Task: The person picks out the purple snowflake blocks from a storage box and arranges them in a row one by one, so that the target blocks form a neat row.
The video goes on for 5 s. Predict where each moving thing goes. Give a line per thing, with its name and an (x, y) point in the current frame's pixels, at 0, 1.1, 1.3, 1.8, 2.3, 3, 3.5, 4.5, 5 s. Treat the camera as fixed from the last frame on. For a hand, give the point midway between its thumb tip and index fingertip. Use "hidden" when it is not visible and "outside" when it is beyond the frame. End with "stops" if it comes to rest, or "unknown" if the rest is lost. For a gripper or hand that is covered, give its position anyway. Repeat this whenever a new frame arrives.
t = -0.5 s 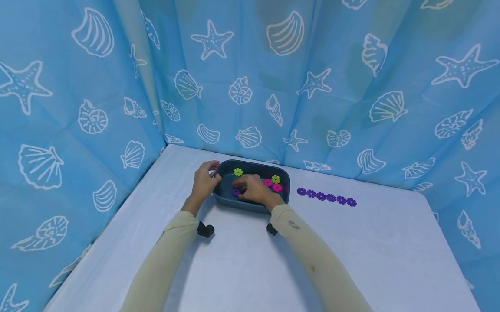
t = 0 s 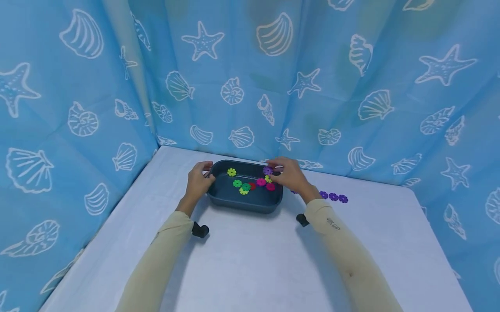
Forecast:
purple snowflake block: (267, 171) (354, 201) stops
purple snowflake block: hidden hidden hidden hidden hidden hidden (257, 184) (262, 176) (319, 175)
right hand: (271, 170) (355, 198) (354, 197) (346, 187) (278, 173) (258, 182) (260, 182) (262, 175) (318, 174)

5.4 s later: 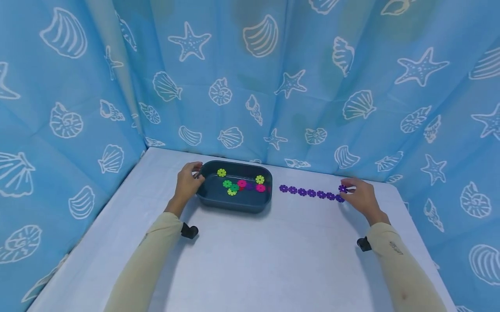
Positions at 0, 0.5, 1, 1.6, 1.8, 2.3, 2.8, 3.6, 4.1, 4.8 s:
purple snowflake block: (343, 188) (351, 200) stops
purple snowflake block: (250, 186) (250, 186) (250, 186) (250, 186) (250, 186) (249, 185) (248, 185) (304, 174) (360, 195) (360, 202)
right hand: (341, 186) (347, 197) (348, 197) (308, 173) (273, 172) (249, 183) (249, 185) (304, 173) (356, 194) (357, 201)

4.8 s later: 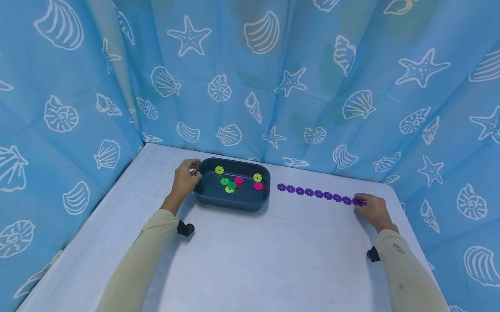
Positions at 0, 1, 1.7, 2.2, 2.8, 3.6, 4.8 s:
right hand: (354, 201) (267, 175) (255, 184) (254, 184) (247, 182) (246, 185) (245, 186)

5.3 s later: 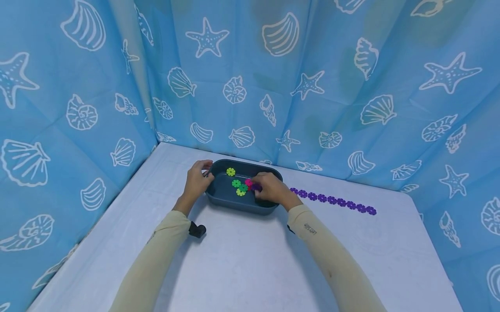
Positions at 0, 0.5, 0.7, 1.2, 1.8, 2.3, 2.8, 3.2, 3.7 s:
purple snowflake block: (256, 187) (258, 180) (271, 173) (326, 178) (372, 198) (371, 217) (371, 215) (374, 215) (382, 214)
right hand: (256, 185) (261, 178) (273, 174) (325, 177) (368, 197) (378, 209) (369, 214) (370, 215) (380, 212)

